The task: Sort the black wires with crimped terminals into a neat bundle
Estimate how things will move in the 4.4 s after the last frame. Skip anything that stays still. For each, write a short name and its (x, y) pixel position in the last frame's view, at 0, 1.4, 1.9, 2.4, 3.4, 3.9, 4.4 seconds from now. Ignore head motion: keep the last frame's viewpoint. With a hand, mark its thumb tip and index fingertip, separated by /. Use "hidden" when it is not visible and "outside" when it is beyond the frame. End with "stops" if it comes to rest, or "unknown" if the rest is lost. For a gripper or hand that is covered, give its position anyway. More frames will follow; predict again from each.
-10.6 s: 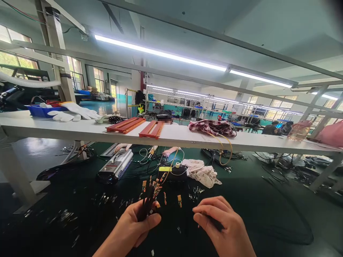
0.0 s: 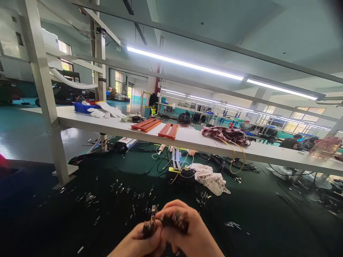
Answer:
bundle of black wires with crimped terminals: (166, 223) (181, 213) (159, 200) (155, 199) (187, 223) (193, 213) (230, 192)
right hand: (161, 233)/(157, 223) (174, 198)/(171, 167) outside (183, 234)/(183, 241) (166, 228)/(164, 232) (176, 213)/(171, 211) (218, 179)/(202, 184)

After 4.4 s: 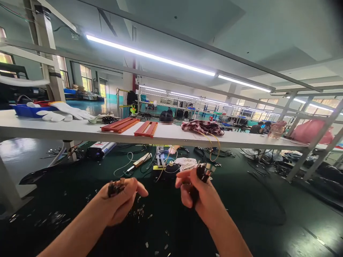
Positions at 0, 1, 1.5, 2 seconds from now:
bundle of black wires with crimped terminals: (199, 180) (160, 167) (179, 165) (185, 162)
left hand: (143, 178)/(147, 194) (133, 225)/(136, 227) unknown
right hand: (188, 170)/(175, 178) (182, 127)/(180, 142) (198, 126)/(194, 138) (182, 137)/(182, 151)

